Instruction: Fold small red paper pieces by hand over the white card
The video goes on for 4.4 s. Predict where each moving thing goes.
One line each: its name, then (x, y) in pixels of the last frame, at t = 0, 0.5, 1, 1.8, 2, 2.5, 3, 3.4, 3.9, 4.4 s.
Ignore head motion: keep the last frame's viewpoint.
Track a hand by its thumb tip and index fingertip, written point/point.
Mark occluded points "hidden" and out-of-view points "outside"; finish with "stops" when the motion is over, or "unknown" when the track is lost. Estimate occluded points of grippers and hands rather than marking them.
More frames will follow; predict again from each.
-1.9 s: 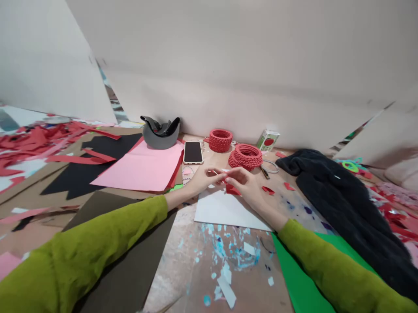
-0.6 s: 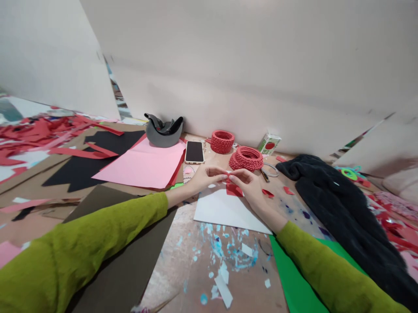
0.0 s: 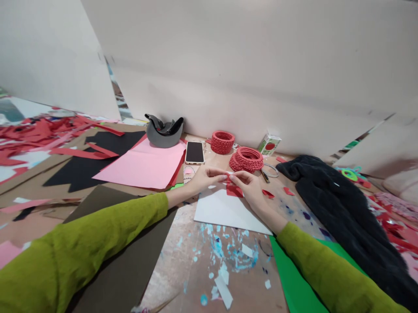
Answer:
left hand: (228, 179)/(230, 175) (230, 179)/(231, 177) (228, 176)/(228, 175) (228, 177)/(227, 180) (228, 177)/(228, 180) (228, 176)/(229, 178) (229, 178)/(229, 181) (230, 179)/(229, 182) (231, 182)/(230, 185) (227, 176)/(226, 179)

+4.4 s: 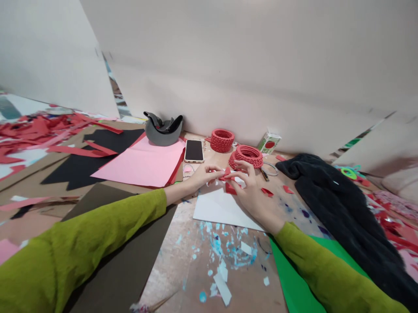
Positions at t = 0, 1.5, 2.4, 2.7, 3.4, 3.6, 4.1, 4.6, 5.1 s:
left hand: (226, 174)/(225, 177) (230, 182)/(226, 187) (229, 177)/(224, 185) (229, 178)/(225, 186) (229, 180)/(226, 185) (229, 178)/(224, 184) (226, 173)/(228, 175) (225, 174)/(224, 171) (226, 175)/(225, 173)

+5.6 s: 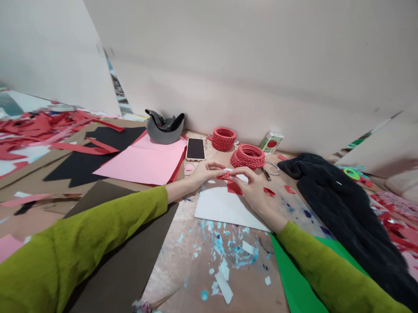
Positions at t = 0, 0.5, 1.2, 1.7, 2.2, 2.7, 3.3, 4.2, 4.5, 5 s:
left hand: (227, 173)/(226, 169) (228, 176)/(227, 172) (230, 181)/(228, 176) (230, 178)/(226, 175) stops

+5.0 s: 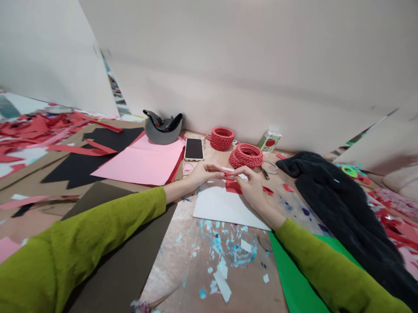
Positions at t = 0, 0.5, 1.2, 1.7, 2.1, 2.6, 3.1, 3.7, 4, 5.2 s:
small red paper piece: (227, 175) (226, 175) (227, 174) (227, 174) (227, 176) (228, 175) (228, 175) (228, 174) (226, 175) (213, 171)
left hand: (225, 176)/(227, 173) (225, 175)/(226, 172) (227, 180)/(224, 174) (226, 176)/(228, 172) (226, 176)/(229, 174) (226, 175)/(229, 173) (226, 176)/(227, 172) (226, 175)/(228, 173) (227, 178)/(227, 178) (212, 162)/(214, 162)
right hand: (235, 176)/(233, 177) (228, 176)/(229, 178) (227, 179)/(229, 179) (229, 177)/(229, 175) (229, 177)/(229, 175) (229, 176)/(230, 178) (229, 176)/(231, 178) (228, 177)/(231, 178) (226, 178)/(227, 186) (236, 185)/(233, 173)

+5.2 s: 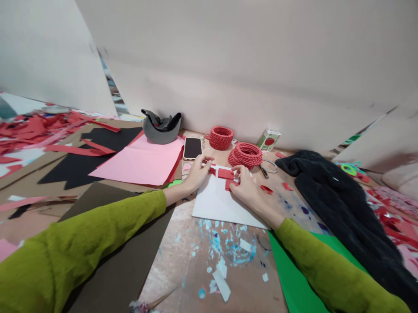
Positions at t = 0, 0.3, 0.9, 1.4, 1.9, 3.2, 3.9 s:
small red paper piece: (230, 184) (231, 185) (224, 177) (223, 176) (224, 174) stops
left hand: (211, 162)/(213, 161) (214, 162)/(215, 161) (226, 176)/(228, 171) (226, 171)/(226, 170) (225, 171)/(226, 172) (226, 175)/(227, 175) (226, 173)/(229, 172)
right hand: (235, 184)/(232, 172) (235, 186)/(229, 172) (229, 175)/(227, 170) (229, 176)/(228, 176) (230, 172)/(229, 175) (235, 170)/(233, 180) (229, 173)/(228, 172)

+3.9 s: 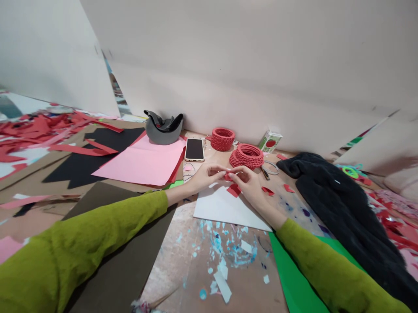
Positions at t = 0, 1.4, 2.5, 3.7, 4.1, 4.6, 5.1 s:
left hand: (228, 175)/(230, 173) (229, 180)/(230, 179) (227, 172)/(226, 173) (227, 176)/(229, 177) (225, 174)/(227, 174) (227, 176)/(228, 177) (226, 177)/(227, 181)
right hand: (231, 174)/(230, 173) (233, 178)/(232, 180) (229, 180)/(226, 172) (232, 177)/(231, 177) (233, 181)/(227, 180) (230, 177)/(227, 180) (230, 177)/(229, 183)

